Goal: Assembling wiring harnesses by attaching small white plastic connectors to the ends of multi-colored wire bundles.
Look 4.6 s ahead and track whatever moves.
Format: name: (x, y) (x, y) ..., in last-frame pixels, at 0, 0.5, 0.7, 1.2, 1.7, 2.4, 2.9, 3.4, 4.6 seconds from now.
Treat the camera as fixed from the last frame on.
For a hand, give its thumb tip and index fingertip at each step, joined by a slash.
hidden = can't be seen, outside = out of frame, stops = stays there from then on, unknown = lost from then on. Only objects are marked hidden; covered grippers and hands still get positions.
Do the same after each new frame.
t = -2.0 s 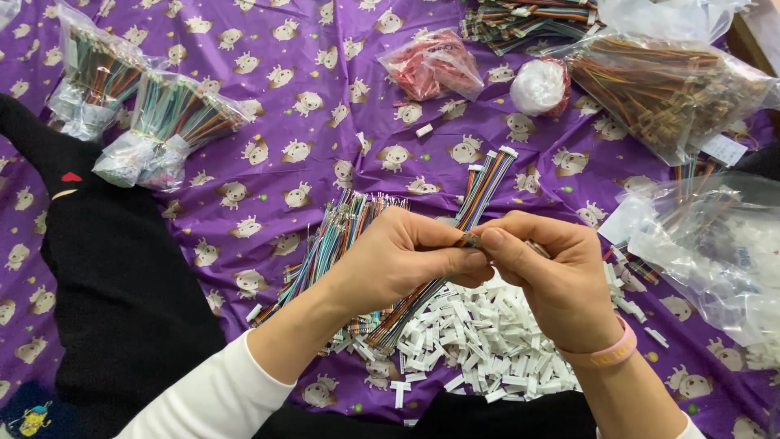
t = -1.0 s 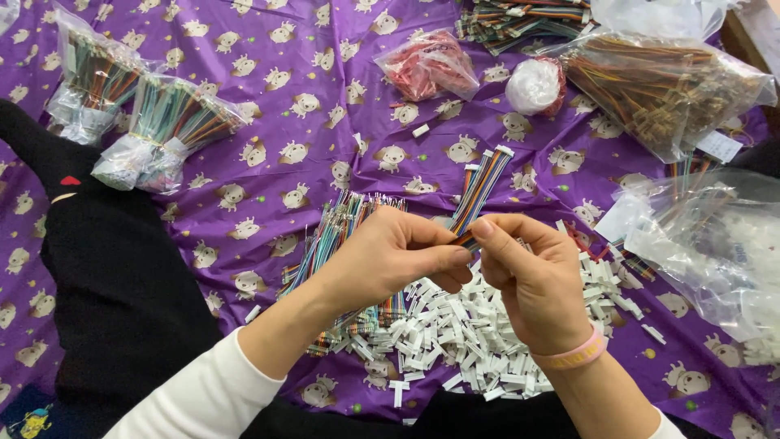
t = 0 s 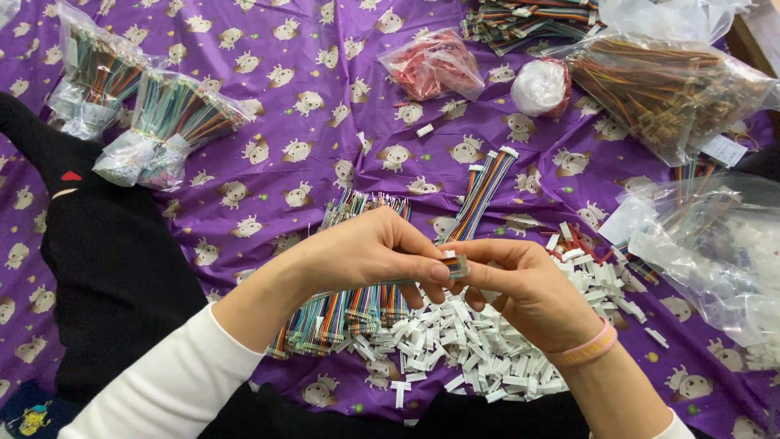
multi-colored wire bundle: (384, 276) (381, 273) (382, 273) (381, 271) (383, 268) (379, 271) (379, 264) (384, 256) (396, 260)
small white plastic connector: (450, 255) (465, 258) (466, 257) (468, 259) (466, 258) (460, 260) (458, 257) (466, 248) (475, 250)
left hand: (449, 280)/(457, 281) (441, 275)/(443, 281) (439, 274)/(440, 283) (443, 273)/(441, 282) (445, 270)/(444, 276) (439, 272)/(438, 281) (440, 262)/(443, 283) (441, 256)/(444, 272) (442, 246)/(445, 267)
right hand: (459, 267)/(444, 247) (472, 264)/(459, 237) (476, 264)/(461, 236) (477, 264)/(464, 237) (476, 256)/(463, 233) (465, 265)/(457, 239) (458, 262)/(453, 243) (465, 253)/(462, 237) (473, 255)/(465, 237)

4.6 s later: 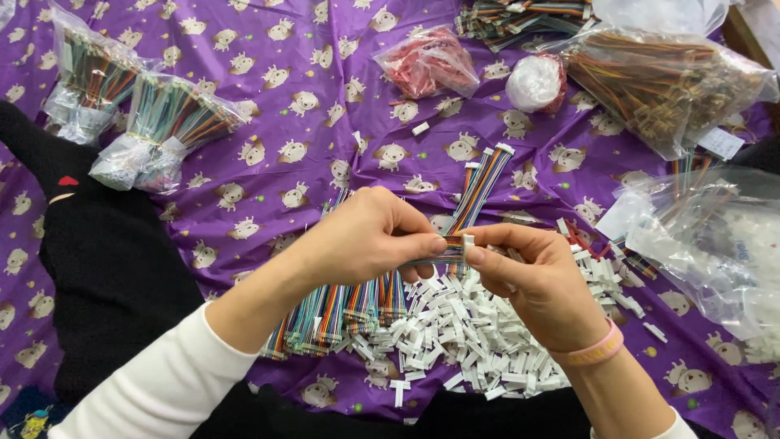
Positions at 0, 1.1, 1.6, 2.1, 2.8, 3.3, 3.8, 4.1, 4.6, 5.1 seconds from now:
multi-colored wire bundle: (390, 259) (369, 251) (376, 245) (398, 235) (495, 212) stops
small white plastic connector: (468, 248) (459, 254) (467, 243) (483, 229) (519, 172) stops
left hand: (436, 243)/(439, 265) (441, 256)/(447, 273) (444, 243)/(444, 256) (416, 234)/(421, 246) (375, 265)/(354, 278) (423, 288)/(440, 284) (415, 210)/(432, 220) (446, 272)/(462, 261) (437, 249)/(451, 256) (423, 221)/(434, 230)
right hand: (468, 252)/(460, 235) (456, 260)/(454, 244) (468, 248)/(465, 232) (485, 232)/(482, 218) (446, 259)/(441, 275) (414, 294)/(421, 325) (414, 299)/(424, 318) (426, 281)/(461, 320) (425, 292)/(454, 321) (421, 296)/(429, 314)

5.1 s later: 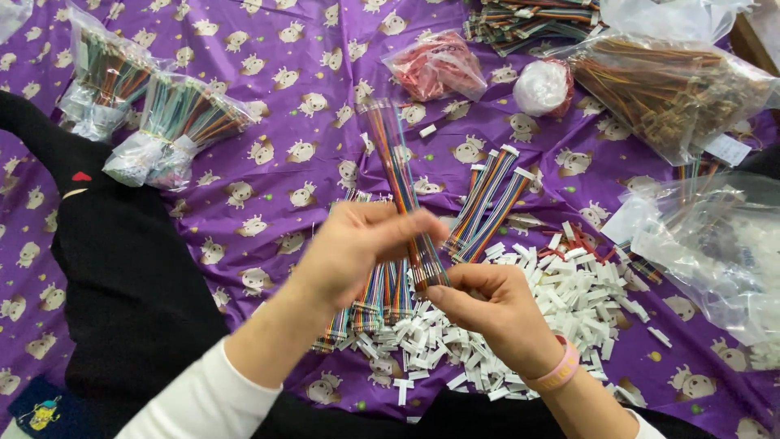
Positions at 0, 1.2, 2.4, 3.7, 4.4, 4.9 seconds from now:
multi-colored wire bundle: (405, 198) (430, 303) (388, 280) (388, 271) stops
left hand: (431, 219)/(441, 228) (487, 272)/(483, 287) (447, 274)/(453, 280) (445, 271)/(446, 280) (441, 274)/(440, 284) (442, 276)/(441, 284)
right hand: (428, 293)/(435, 312) (492, 249)/(478, 247) (454, 295)/(449, 253) (479, 269)/(468, 239) (470, 266)/(463, 249) (469, 263)/(462, 246)

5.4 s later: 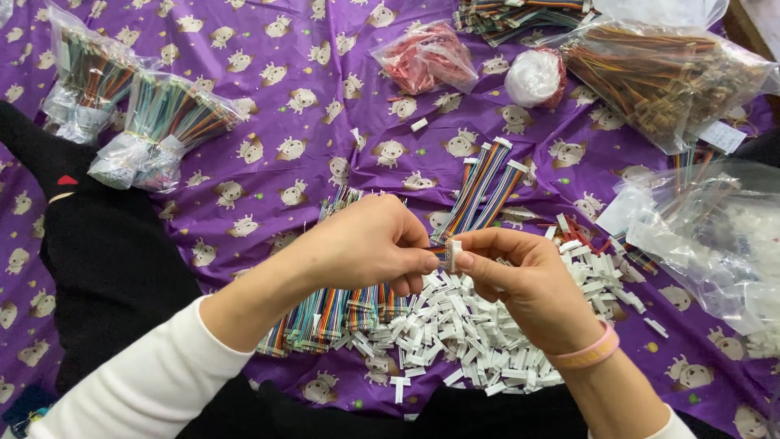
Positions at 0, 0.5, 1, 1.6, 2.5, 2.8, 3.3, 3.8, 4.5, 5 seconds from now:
multi-colored wire bundle: (372, 266) (368, 266) (381, 275) (383, 276) (378, 274) (389, 260) (371, 262) (371, 262) (359, 255) (360, 261)
small white plastic connector: (453, 255) (453, 250) (465, 245) (470, 247) (460, 255) (469, 250) (459, 252) (456, 253) stops
left hand: (429, 263)/(429, 283) (443, 259)/(424, 290) (443, 245)/(454, 242) (445, 243)/(444, 257) (446, 248)/(436, 262) (441, 255)/(418, 281) (446, 258)/(432, 287) (443, 259)/(432, 283) (432, 246)/(438, 260) (430, 251)/(424, 262)
right hand: (457, 257)/(452, 245) (455, 257)/(452, 248) (467, 252)/(459, 241) (472, 252)/(464, 238) (460, 261)/(452, 258) (469, 256)/(462, 245) (458, 259)/(453, 250) (454, 260)/(450, 249) (454, 255)/(451, 242) (456, 251)/(453, 239)

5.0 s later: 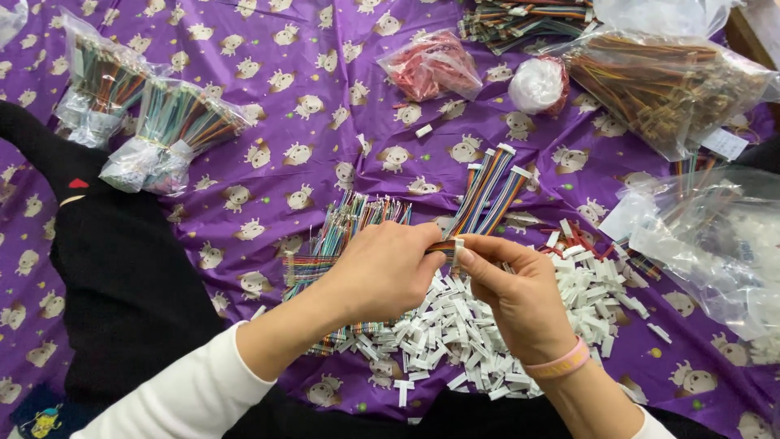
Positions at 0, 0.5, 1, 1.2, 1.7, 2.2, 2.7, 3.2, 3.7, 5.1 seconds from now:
multi-colored wire bundle: (369, 261) (461, 189) (476, 193) stops
multi-colored wire bundle: hidden hidden hidden hidden (429, 221) (422, 199) (418, 269) (417, 307) (408, 305) (388, 283)
small white plastic connector: (458, 250) (508, 152) (503, 145) stops
left hand: (435, 254)/(428, 264) (462, 210)/(472, 205) (387, 272)/(377, 284) (393, 287)/(392, 305) (414, 242)/(418, 261) (448, 256)/(456, 264) (459, 222)/(477, 222) (482, 274)/(494, 276) (480, 271)/(489, 281) (449, 286)/(460, 290)
right hand: (460, 254)/(457, 242) (556, 195)/(552, 195) (424, 296)/(425, 316) (417, 312)/(424, 337) (426, 298)/(457, 325) (426, 288)/(455, 324) (482, 248)/(498, 283) (481, 248)/(477, 264) (490, 238)/(468, 244) (457, 283)/(438, 271)

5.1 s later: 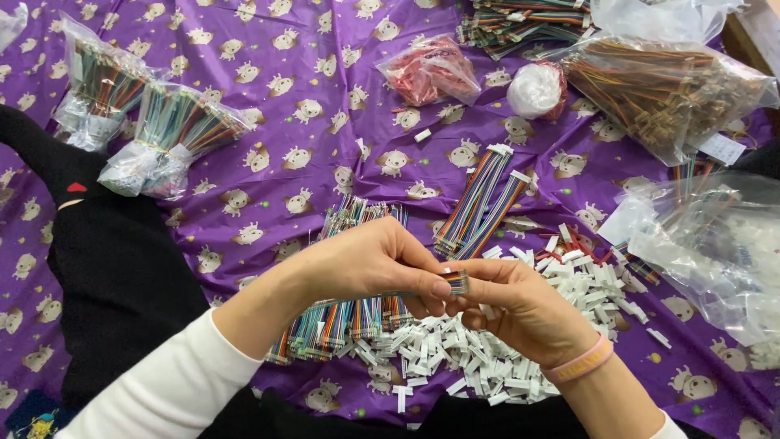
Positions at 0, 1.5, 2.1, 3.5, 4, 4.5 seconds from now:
multi-colored wire bundle: (388, 289) (375, 273) (376, 273) (370, 274) (378, 263) (388, 261)
small white plastic connector: (447, 271) (460, 271) (461, 267) (456, 265) (465, 257) (467, 259)
left hand: (450, 293)/(461, 296) (440, 279)/(432, 294) (444, 275)/(434, 289) (439, 273)/(431, 293) (446, 262)/(431, 279) (454, 240)/(419, 267)
right hand: (457, 289)/(439, 276) (465, 276)/(451, 264) (462, 271)/(455, 260) (455, 277)/(453, 262) (464, 266)/(460, 254) (468, 263)/(461, 251)

